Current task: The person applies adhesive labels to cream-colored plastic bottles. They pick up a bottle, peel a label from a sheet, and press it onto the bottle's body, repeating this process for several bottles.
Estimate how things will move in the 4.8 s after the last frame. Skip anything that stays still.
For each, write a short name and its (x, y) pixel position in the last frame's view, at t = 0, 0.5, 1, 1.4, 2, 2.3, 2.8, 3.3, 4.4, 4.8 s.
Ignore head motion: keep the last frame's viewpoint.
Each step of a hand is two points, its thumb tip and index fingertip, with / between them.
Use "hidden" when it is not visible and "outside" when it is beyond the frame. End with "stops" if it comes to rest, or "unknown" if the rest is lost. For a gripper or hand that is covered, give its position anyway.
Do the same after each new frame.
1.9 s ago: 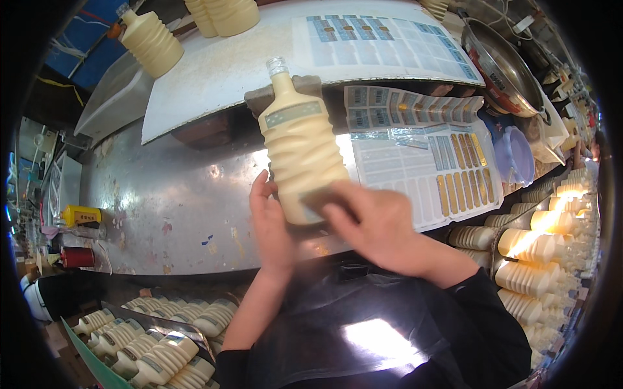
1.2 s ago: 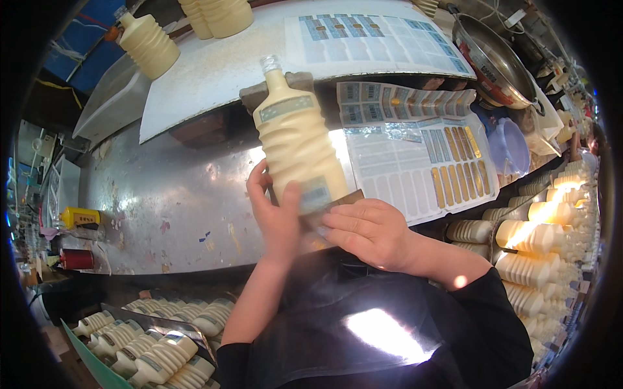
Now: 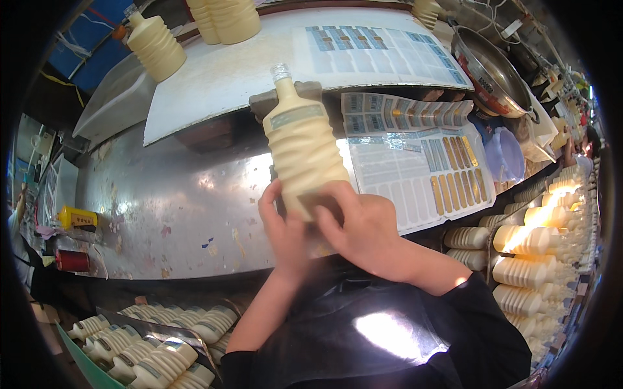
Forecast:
cream ribbed bottle: (304, 151) (301, 154) (301, 152) (298, 155) (285, 157) (282, 150) (297, 151) (300, 152) stops
brown scraper card: (321, 207) (349, 195) (350, 189) (345, 169) (374, 229) (385, 253) (395, 259) (406, 265) (346, 161) (341, 162)
gold strip label: (437, 195) (437, 195) (437, 195) (437, 195) (437, 195) (437, 195) (430, 200) (380, 201) (290, 124) (289, 125)
left hand: (298, 203)/(277, 181) (308, 204)/(270, 184) (295, 205)/(270, 181) (304, 213)/(266, 185) (302, 214)/(265, 183) (300, 210)/(270, 179) (331, 223)/(327, 198) (376, 214)/(377, 196) (264, 135)/(259, 131) (267, 134)/(260, 129)
right hand: (324, 206)/(330, 189) (356, 188)/(362, 174) (356, 180)/(362, 166) (350, 167)/(349, 151) (331, 248)/(325, 238) (380, 223)/(374, 223) (427, 231)/(430, 215) (393, 217)/(379, 204) (314, 121)/(318, 127) (311, 119)/(317, 125)

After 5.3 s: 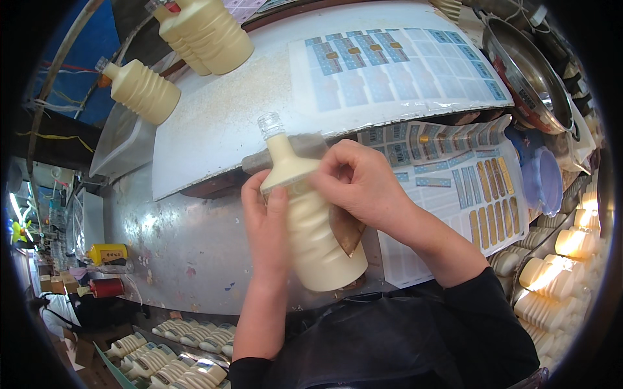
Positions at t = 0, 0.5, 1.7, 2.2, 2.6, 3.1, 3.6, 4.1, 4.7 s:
brown scraper card: (347, 230) (357, 226) (353, 229) (353, 229) (360, 225) (358, 225) (357, 226) (358, 226) (323, 183)
right hand: (315, 180)/(326, 180) (319, 175)/(317, 164) (314, 177)/(319, 165) (315, 175)/(320, 165) (323, 166)/(318, 162) (320, 169)/(317, 164) (318, 171)/(317, 165) (323, 170)/(318, 165) (335, 175)/(332, 152)

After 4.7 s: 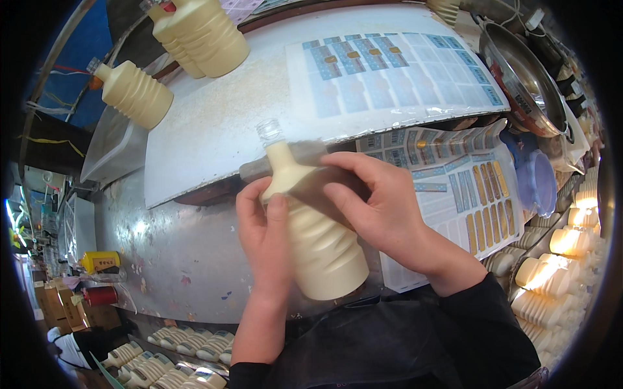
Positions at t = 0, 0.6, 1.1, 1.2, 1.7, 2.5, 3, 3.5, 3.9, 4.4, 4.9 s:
cream ribbed bottle: (313, 228) (312, 225) (307, 228) (307, 227) (306, 226) (310, 227) (307, 227) (311, 225) (312, 216) (313, 227) (315, 242)
brown scraper card: (323, 192) (362, 197) (341, 243) (337, 245) (335, 244) (343, 243) (340, 245) (346, 171) (318, 178) (279, 188) (247, 171)
gold strip label: (291, 197) (296, 194) (297, 194) (297, 193) (302, 194) (301, 196) (298, 196) (304, 194) stops
left hand: (272, 195)/(271, 181) (264, 203)/(272, 184) (265, 195)/(270, 182) (273, 193)/(274, 184) (264, 191)/(274, 183) (272, 196)/(275, 184) (266, 194)/(273, 184) (267, 195)/(271, 183) (250, 198)/(273, 182) (247, 200)/(276, 181) (244, 203)/(274, 183)
right hand: (336, 184)/(332, 160) (359, 177)/(351, 170) (301, 199)/(317, 168) (298, 202)/(315, 169) (299, 200)/(317, 169) (307, 195)/(320, 170) (303, 197)/(320, 170) (346, 184)/(344, 170) (290, 263)/(265, 248) (301, 211)/(274, 196) (270, 179)/(260, 143)

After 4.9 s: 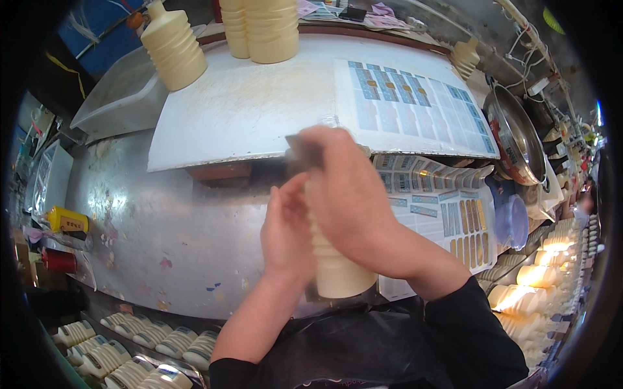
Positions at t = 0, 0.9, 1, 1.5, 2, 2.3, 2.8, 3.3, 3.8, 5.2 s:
cream ribbed bottle: (333, 238) (334, 226) (332, 222) (334, 222) (330, 220) (327, 221) (331, 220) (328, 234) (330, 221) (320, 217)
brown scraper card: (305, 152) (334, 156) (360, 153) (355, 157) (362, 153) (369, 152) (339, 151) (302, 149) (360, 152) (389, 138)
gold strip label: (333, 192) (329, 192) (328, 191) (324, 193) (322, 191) (319, 193) (319, 191) (321, 191) (322, 190) (316, 185)
left hand: (269, 188)/(301, 176) (313, 188)/(303, 181) (313, 187)/(302, 180) (340, 243)/(301, 189) (341, 238)/(281, 188) (331, 248)/(291, 197) (350, 241)/(302, 192) (359, 232)/(313, 189) (293, 186)/(299, 177) (280, 201)/(284, 190)
right hand: (325, 164)/(327, 130) (345, 161)/(342, 132) (365, 157)/(363, 130) (360, 165)/(358, 136) (367, 159)/(367, 131) (374, 155)/(374, 127) (350, 152)/(346, 122) (313, 160)/(314, 141) (366, 156)/(367, 131) (396, 142)/(399, 118)

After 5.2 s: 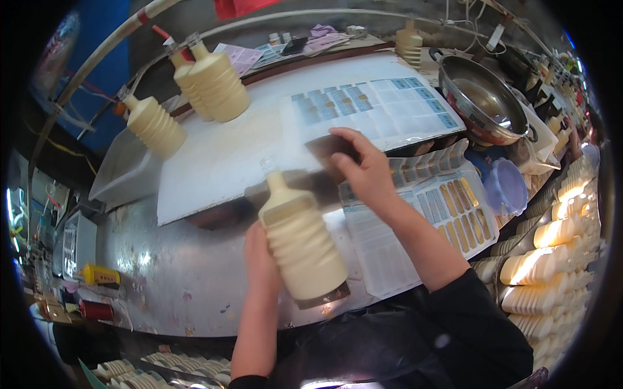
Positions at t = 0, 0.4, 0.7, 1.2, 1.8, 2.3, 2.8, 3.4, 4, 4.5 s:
brown scraper card: (331, 155) (379, 143) (394, 193) (397, 219) (377, 265) (359, 298) (358, 298) (366, 292) (361, 293) (364, 318)
gold strip label: (288, 210) (288, 211) (285, 214) (287, 203) (286, 201) stops
blue label with gold emblem: (361, 98) (358, 97) (376, 125) (374, 164) (316, 272) (315, 271) (314, 271) (314, 271) (312, 269) (299, 273)
left hand: (259, 230)/(266, 220) (302, 270)/(268, 245) (300, 274)/(266, 248) (315, 290)/(276, 264) (302, 276)/(279, 259) (298, 272)/(275, 254) (299, 274)/(275, 255) (280, 277)/(273, 255) (288, 281)/(272, 256) (303, 285)/(278, 261)
right hand: (337, 156)/(336, 134) (374, 115)/(372, 110) (384, 157)/(378, 142) (381, 186)/(374, 178) (355, 277)/(343, 273) (329, 269)/(329, 246) (325, 272)/(330, 247) (333, 263)/(328, 243) (337, 261)/(328, 241) (348, 277)/(333, 254)

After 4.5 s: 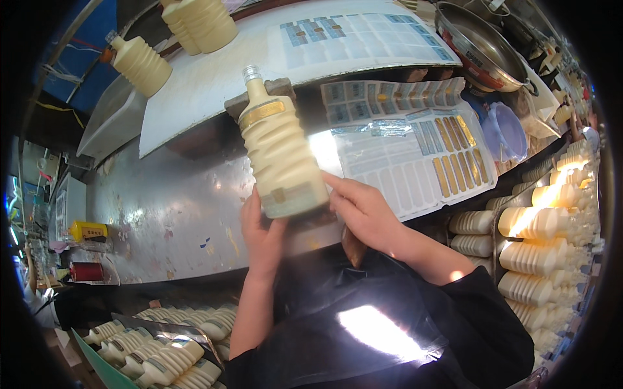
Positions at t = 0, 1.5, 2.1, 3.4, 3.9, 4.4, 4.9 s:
brown scraper card: (353, 247) (349, 226) (347, 228) (308, 181) (300, 179) (335, 157) (330, 164)
blue label with gold emblem: (282, 194) (300, 193) (297, 194) (296, 194) (288, 196) (299, 192) (302, 192)
left hand: (287, 210)/(260, 184) (276, 195)/(260, 183) (274, 196)/(258, 183) (263, 197)/(257, 182) (269, 194)/(255, 181) (260, 199)/(259, 181) (298, 211)/(269, 182)
right hand: (335, 196)/(319, 171) (315, 189)/(314, 167) (315, 189)/(314, 167) (322, 195)/(311, 177) (309, 184)/(309, 153) (336, 158)/(340, 134) (332, 162)/(331, 136)

